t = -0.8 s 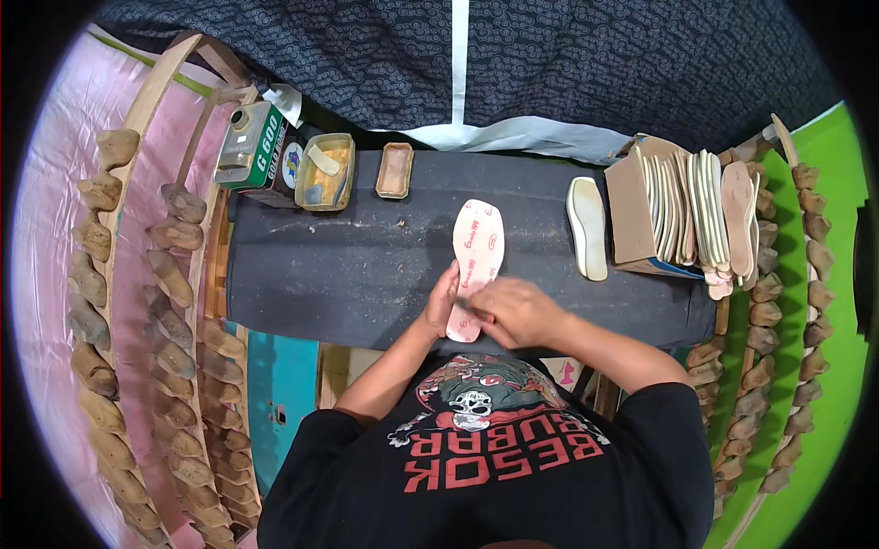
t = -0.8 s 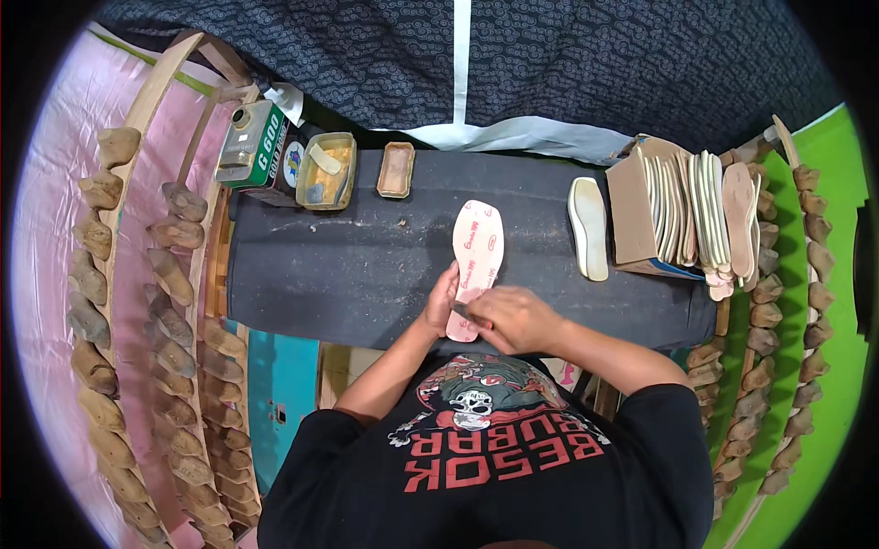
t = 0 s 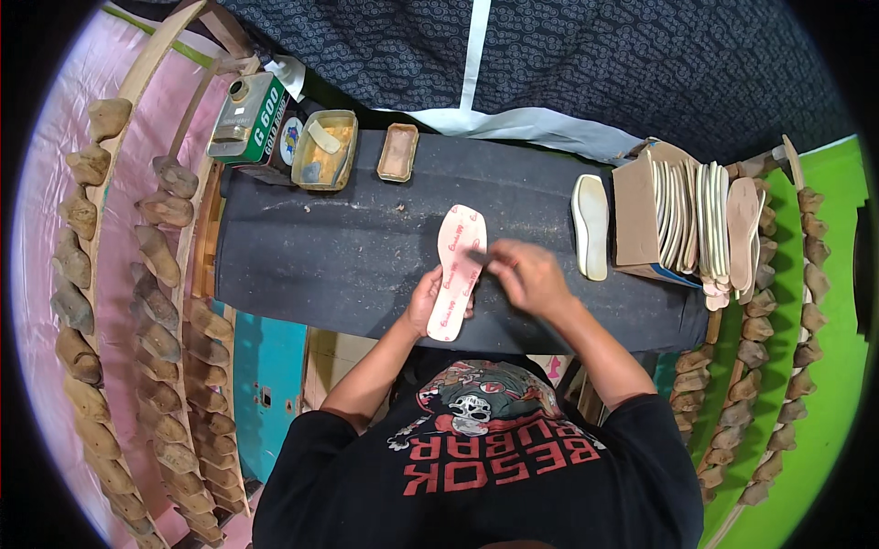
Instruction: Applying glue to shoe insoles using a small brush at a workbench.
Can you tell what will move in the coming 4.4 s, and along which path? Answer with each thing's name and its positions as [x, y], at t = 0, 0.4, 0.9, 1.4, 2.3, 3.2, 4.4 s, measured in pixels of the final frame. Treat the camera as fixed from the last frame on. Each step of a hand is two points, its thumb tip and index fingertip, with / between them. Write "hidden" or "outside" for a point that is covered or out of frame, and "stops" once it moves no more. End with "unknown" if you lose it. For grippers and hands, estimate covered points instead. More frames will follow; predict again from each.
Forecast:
pink insole with red print: [457, 272] [458, 283] [428, 303] [376, 263] [453, 304] [457, 403] [411, 475]
small glue brush with red handle: [488, 261] [532, 249] [458, 187] [398, 166] [394, 176] stops
left hand: [439, 265]/[471, 275] [431, 280]/[464, 276] [406, 305]/[435, 293] [368, 268]/[398, 259] [443, 293]/[472, 304] [399, 414]/[417, 396] [416, 483]/[418, 472]
right hand: [496, 270]/[496, 252] [541, 248]/[539, 237] [466, 187]/[461, 173] [409, 181]/[396, 165] [500, 217]/[466, 229] [455, 331]/[452, 341] [388, 442]/[393, 436]

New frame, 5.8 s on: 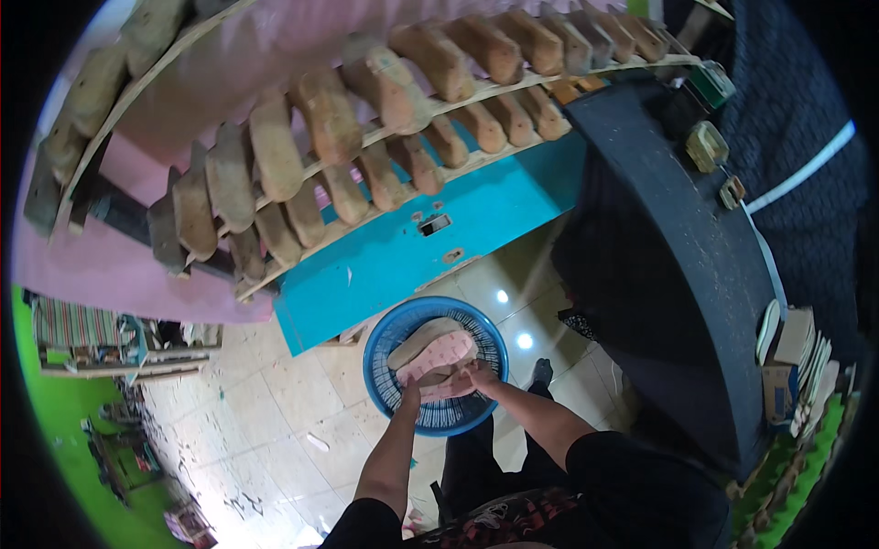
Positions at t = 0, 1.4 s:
pink insole with red print: [446, 388] [456, 362]
left hand: [406, 382]/[409, 383] [528, 409]/[523, 403]
right hand: [459, 369]/[462, 374] [613, 435]/[612, 436]

